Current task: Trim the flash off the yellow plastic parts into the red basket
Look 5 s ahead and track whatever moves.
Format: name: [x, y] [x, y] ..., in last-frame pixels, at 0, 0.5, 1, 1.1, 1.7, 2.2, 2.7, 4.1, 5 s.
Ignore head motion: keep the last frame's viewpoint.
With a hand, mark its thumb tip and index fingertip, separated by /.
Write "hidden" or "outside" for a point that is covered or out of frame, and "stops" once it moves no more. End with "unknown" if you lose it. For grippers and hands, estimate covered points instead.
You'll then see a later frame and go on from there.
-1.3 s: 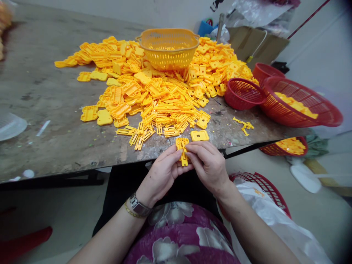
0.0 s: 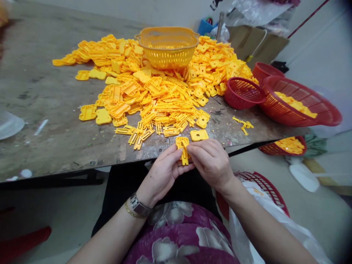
right hand: [191, 154]/[187, 153] [192, 155]/[187, 153] [190, 155]/[187, 156] [190, 156]/[187, 157] [189, 156]/[187, 156] [193, 151]/[189, 140] [188, 155]/[186, 141] [191, 146]/[187, 139] [187, 142]/[184, 143]

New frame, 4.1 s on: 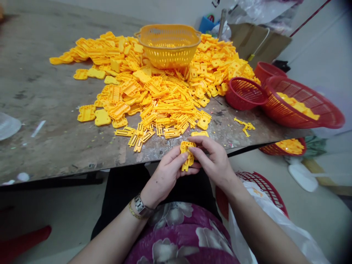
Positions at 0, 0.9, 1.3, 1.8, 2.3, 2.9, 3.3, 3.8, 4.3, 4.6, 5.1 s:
yellow ribbed plastic base with slotted insert: [187, 154] [185, 152] [184, 153] [180, 150] [179, 148] stops
yellow plastic cover plate with hole: [200, 134] [200, 134] [200, 134] [200, 137] [198, 138] [199, 140] [203, 144] [200, 141] [191, 147] [198, 147] [195, 159]
left hand: [189, 153]/[195, 149] [191, 151]/[194, 149] [189, 152]/[194, 149] [184, 151]/[187, 148] [182, 151]/[186, 148] [182, 151]/[185, 149] [182, 150]/[185, 148] [182, 150]/[186, 149] [179, 148]/[186, 144] [182, 151]/[187, 146] [188, 154]/[188, 144]
right hand: [193, 149]/[188, 142] [189, 145]/[186, 146] [187, 145]/[185, 146] [206, 134]/[201, 131] [201, 138]/[201, 135] [201, 140]/[201, 135] [202, 138]/[201, 138] [203, 135]/[201, 133] [195, 139]/[195, 140] [200, 137]/[196, 139] [194, 147]/[190, 149]

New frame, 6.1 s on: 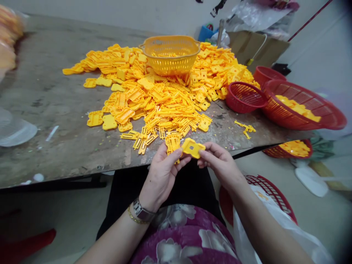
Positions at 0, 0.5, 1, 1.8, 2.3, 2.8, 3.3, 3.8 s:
yellow ribbed plastic base with slotted insert: [173, 144] [180, 152] [181, 155] [184, 158] [186, 161] stops
yellow plastic cover plate with hole: [193, 148] [196, 150] [190, 153] [187, 156] stops
left hand: [182, 150]/[182, 142] [178, 150]/[186, 145] [179, 151]/[188, 147] [183, 154]/[191, 149] [191, 162]/[195, 152] [191, 162]/[196, 153] [192, 163]/[196, 152] [186, 157]/[194, 149]
right hand: [200, 151]/[200, 151] [204, 143]/[197, 138] [197, 144]/[192, 144] [192, 146]/[189, 148] [193, 146]/[191, 150] [193, 147]/[190, 149] [191, 148]/[187, 147] [193, 149]/[187, 146]

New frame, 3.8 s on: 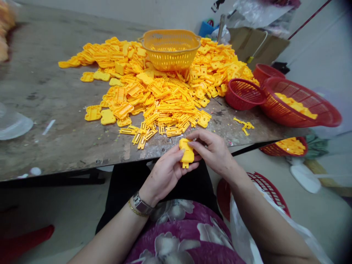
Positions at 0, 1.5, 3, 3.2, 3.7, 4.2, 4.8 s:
left hand: [185, 151]/[193, 143] [189, 155]/[192, 149] [186, 151]/[190, 151] [184, 152]/[190, 149] [187, 153]/[191, 150] [188, 155]/[190, 148] [188, 159]/[192, 155]
right hand: [192, 143]/[186, 141] [191, 145]/[187, 144] [183, 162]/[181, 134] [183, 164]/[182, 133] [185, 165]/[182, 134] [189, 155]/[185, 137] [193, 149]/[187, 150]

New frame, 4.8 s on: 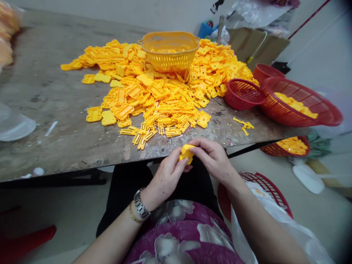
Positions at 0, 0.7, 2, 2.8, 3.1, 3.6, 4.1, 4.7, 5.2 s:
left hand: [188, 159]/[191, 155] [186, 157]/[190, 154] [190, 154]/[190, 151] [189, 154]/[191, 153] [189, 153]/[191, 152] [190, 152]/[192, 150] [191, 150]/[194, 148] [142, 116]/[144, 113] [144, 113]/[144, 117]
right hand: [192, 149]/[187, 150] [195, 146]/[189, 146] [305, 89]/[303, 92] [240, 117]/[237, 117] [230, 118]/[227, 117] [202, 126]/[205, 112] [205, 123]/[208, 111] [206, 125]/[206, 117] [196, 138]/[190, 130]

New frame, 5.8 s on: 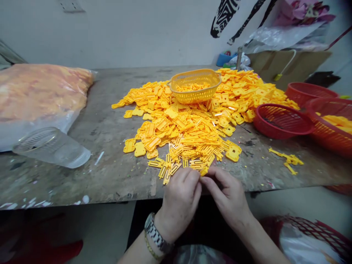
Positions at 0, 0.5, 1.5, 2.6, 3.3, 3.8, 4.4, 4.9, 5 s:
small narrow yellow plastic piece: [204, 171] [207, 174] [258, 151] [251, 155] [251, 156] [251, 155] [248, 152] [251, 148] [253, 149]
left hand: [198, 182]/[202, 185] [204, 186]/[209, 182] [185, 176]/[187, 169] [198, 184]/[201, 177] stops
right hand: [203, 178]/[202, 180] [209, 180]/[205, 176] [262, 157]/[258, 150] [256, 158]/[252, 158] [257, 159]/[252, 159] [256, 159]/[253, 159] [254, 156]/[249, 154] [258, 154]/[251, 148] [260, 155]/[252, 148]

